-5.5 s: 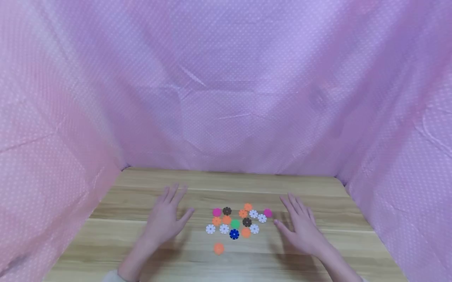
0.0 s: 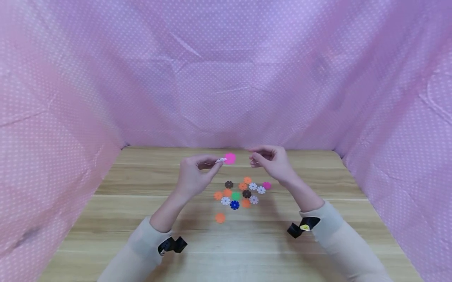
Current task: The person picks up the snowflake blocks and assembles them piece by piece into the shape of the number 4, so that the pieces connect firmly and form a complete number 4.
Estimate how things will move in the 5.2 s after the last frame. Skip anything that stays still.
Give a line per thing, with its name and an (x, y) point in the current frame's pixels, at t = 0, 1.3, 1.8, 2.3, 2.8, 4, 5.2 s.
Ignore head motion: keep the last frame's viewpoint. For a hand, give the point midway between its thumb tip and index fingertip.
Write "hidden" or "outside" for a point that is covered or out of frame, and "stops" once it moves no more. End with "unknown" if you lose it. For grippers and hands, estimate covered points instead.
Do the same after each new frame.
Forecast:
magenta snowflake block: (266, 186) (266, 186) (267, 187) (270, 179) (262, 159) (247, 159) (246, 161)
right hand: (250, 154) (265, 189) (265, 189) (267, 182) (260, 161) (244, 162) (242, 163)

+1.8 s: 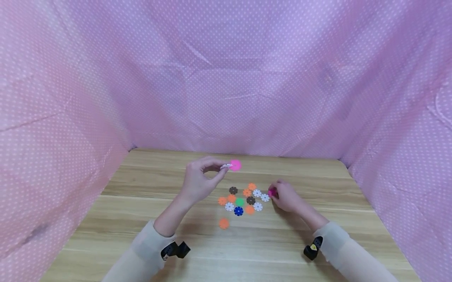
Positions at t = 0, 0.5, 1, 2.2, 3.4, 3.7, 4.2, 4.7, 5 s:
magenta snowflake block: (272, 193) (275, 185) (268, 165) (253, 164) (252, 166) (252, 165) (247, 163) stops
right hand: (270, 195) (272, 188) (266, 166) (250, 166) (249, 168) (249, 166) (254, 172) (245, 188) (243, 191)

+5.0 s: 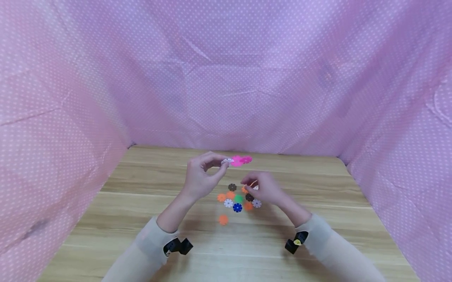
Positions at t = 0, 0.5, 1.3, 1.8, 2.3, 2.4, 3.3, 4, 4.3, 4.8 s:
green snowflake block: (239, 199) (239, 199) (239, 198) (249, 190) (263, 155) (263, 155) (258, 160) (254, 158) (254, 155) (254, 153)
right hand: (242, 188) (234, 196) (236, 201) (241, 193) (260, 156) (261, 155) (257, 158) (255, 156) (254, 153) (255, 152)

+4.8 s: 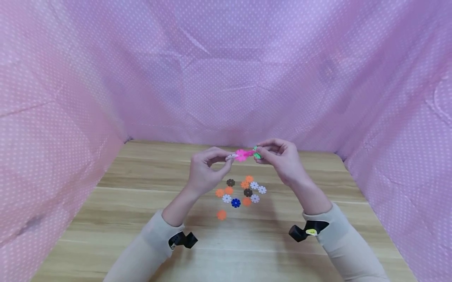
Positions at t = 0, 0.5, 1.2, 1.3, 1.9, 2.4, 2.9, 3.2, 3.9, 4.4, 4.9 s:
right hand: (256, 149) (268, 150) (273, 160) (273, 161) (271, 175) (269, 182) (266, 186) (265, 189) (263, 193) (262, 193) (265, 195)

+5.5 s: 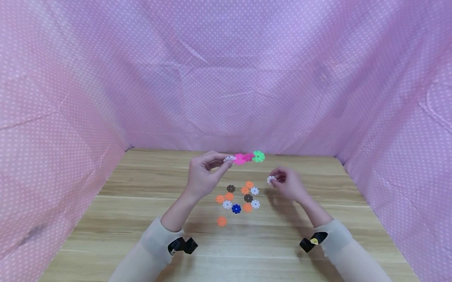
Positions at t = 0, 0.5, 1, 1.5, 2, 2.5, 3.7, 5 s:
white snowflake block: (271, 180) (273, 160) (271, 158) (269, 157) (269, 158) (272, 159) (272, 151) (267, 152)
right hand: (270, 180) (273, 160) (271, 157) (269, 158) (267, 159) (269, 160) (269, 153) (264, 153)

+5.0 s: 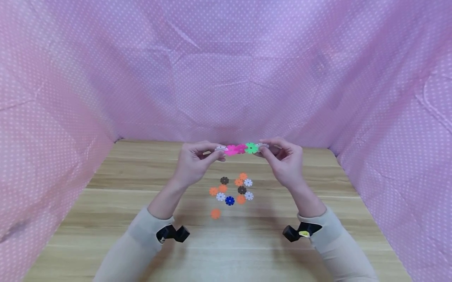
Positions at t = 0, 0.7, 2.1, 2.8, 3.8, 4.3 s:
right hand: (259, 147) (262, 146) (259, 155) (258, 164) (254, 182) (252, 190)

